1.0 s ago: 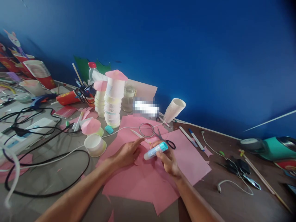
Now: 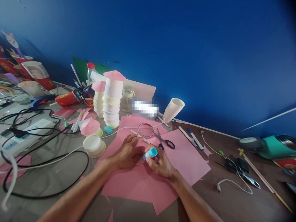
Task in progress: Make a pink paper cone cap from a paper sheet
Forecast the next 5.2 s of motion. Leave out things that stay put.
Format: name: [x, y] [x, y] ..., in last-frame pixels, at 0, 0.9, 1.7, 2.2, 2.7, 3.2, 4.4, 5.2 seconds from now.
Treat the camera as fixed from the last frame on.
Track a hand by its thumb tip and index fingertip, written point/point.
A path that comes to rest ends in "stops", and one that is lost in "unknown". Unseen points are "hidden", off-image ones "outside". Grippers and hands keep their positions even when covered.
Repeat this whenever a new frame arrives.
white and turquoise glue stick: [150, 154] [152, 153] [151, 155] [153, 152] [155, 145] [151, 149] [155, 146] [151, 150]
pink paper circle: [141, 155] [142, 156] [141, 156] [141, 156] [142, 141] [142, 148] [144, 150] [143, 152]
left hand: [138, 156]/[143, 156] [136, 154]/[143, 156] [138, 157]/[144, 157] [140, 155]/[145, 156] [140, 146]/[139, 133] [135, 146]/[141, 136] [135, 152]/[142, 154] [137, 151]/[144, 151]
right hand: [148, 157]/[148, 157] [149, 155]/[148, 155] [148, 158]/[147, 156] [151, 155]/[149, 154] [155, 143]/[153, 147] [148, 150]/[148, 151] [151, 147]/[152, 148] [147, 149]/[150, 153]

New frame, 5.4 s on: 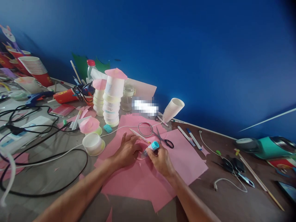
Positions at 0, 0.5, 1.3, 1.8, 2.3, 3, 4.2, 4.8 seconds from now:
white and turquoise glue stick: [152, 148] [153, 147] [154, 148] [154, 147] [160, 144] [155, 148] [159, 149] [155, 148]
pink paper circle: [142, 151] [143, 151] [143, 150] [144, 150] [147, 144] [145, 148] [147, 146] [146, 149]
left hand: [135, 151]/[142, 153] [136, 150]/[142, 152] [145, 151]/[144, 151] [145, 153]/[142, 154] [144, 151]/[147, 148] [146, 155]/[144, 153] [147, 157]/[145, 156] [148, 158]/[143, 157]
right hand: [148, 147]/[152, 151] [149, 147]/[152, 149] [147, 147]/[151, 150] [149, 148]/[152, 149] [156, 141]/[158, 147] [148, 147]/[151, 151] [150, 145]/[156, 150] [149, 148]/[153, 148]

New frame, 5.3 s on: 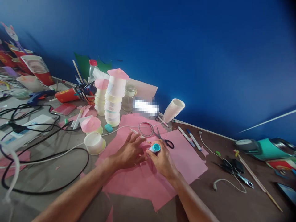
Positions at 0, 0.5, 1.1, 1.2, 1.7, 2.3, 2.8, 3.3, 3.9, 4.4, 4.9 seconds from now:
white and turquoise glue stick: [155, 148] [160, 145] [149, 153] [150, 152] [151, 150] [145, 152] [144, 152] [147, 150] [145, 151] [145, 151] [155, 151]
pink paper circle: [147, 148] [147, 142] [138, 143] [137, 142] [138, 143] [138, 143] [137, 143] [136, 144] [139, 143] stops
left hand: [147, 157]/[142, 157] [145, 148]/[146, 134] [140, 137]/[144, 135] [139, 135]/[144, 135] [140, 136]/[144, 137] [137, 131]/[145, 139] [135, 130]/[144, 135] [138, 133]/[143, 139] [140, 134]/[146, 139] [141, 136]/[145, 140] [139, 134]/[143, 138]
right hand: [149, 150]/[151, 148] [155, 144]/[158, 145] [146, 155]/[145, 149] [147, 155]/[148, 148] [150, 152]/[149, 146] [145, 155]/[142, 146] [146, 156]/[140, 148] [146, 154]/[143, 146] [148, 154]/[141, 147] [148, 155]/[142, 148] [151, 154]/[153, 145]

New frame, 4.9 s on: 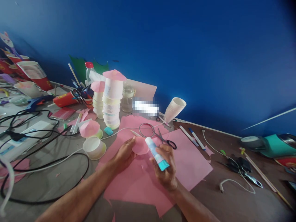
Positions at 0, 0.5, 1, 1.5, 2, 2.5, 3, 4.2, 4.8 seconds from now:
white and turquoise glue stick: [157, 154] [160, 153] [159, 153] [161, 151] [162, 138] [158, 137] [152, 140] stops
pink paper circle: [140, 146] [142, 156] [141, 153] [143, 153] [143, 153] [143, 153] [143, 153] stops
black-handled scissors: [164, 141] [164, 141] [164, 141] [164, 141] [164, 141] [164, 141] [164, 141] [164, 143] [170, 138]
left hand: [139, 136]/[144, 140] [145, 150]/[149, 148] [138, 143]/[141, 141] [137, 141]/[137, 145] [141, 146]/[141, 148] [141, 150]/[143, 147] [139, 149]/[140, 143] [147, 146]/[142, 137] [146, 148]/[142, 135]
right hand: [153, 157]/[154, 149] [163, 153]/[158, 150] [160, 151]/[158, 149] [159, 153]/[158, 145] [154, 145]/[160, 134] [151, 148]/[154, 136] [164, 140]/[164, 134] [167, 148]/[166, 141] [170, 141]/[167, 137]

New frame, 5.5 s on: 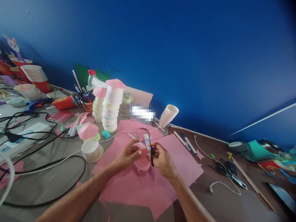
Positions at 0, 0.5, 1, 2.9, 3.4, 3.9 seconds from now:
pink paper circle: [142, 157] [136, 153] hidden [130, 148] hidden hidden
black-handled scissors: [151, 151] [150, 152] [142, 154] [143, 153] [144, 153] [147, 153]
left hand: [144, 152]/[143, 142] [143, 151]/[142, 152] unknown
right hand: [146, 153]/[148, 146] [144, 154]/[147, 148] [142, 161]/[141, 159] [147, 159]/[146, 162] [148, 159]/[147, 162] [146, 159]/[146, 158]

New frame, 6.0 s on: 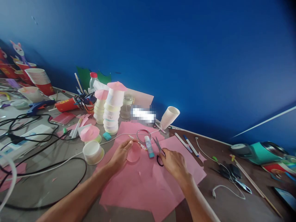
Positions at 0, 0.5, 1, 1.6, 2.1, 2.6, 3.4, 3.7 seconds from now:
white and turquoise glue stick: [149, 147] [149, 146] [153, 147] [144, 157] [144, 155] [141, 156] [142, 157] [149, 154]
pink paper circle: [133, 152] [135, 158] [136, 157] [136, 157] [136, 157] [136, 157] [137, 156] [138, 154]
left hand: [134, 140]/[138, 142] [139, 148]/[140, 147] [132, 148]/[135, 146] [132, 147]/[135, 146] [130, 150]/[134, 147] stops
right hand: [161, 153]/[162, 155] [151, 151]/[154, 141] [161, 144]/[157, 146] [141, 157]/[143, 156] [141, 155]/[142, 155] [140, 158]/[140, 156] [140, 156]/[141, 155] [147, 154]/[149, 152]

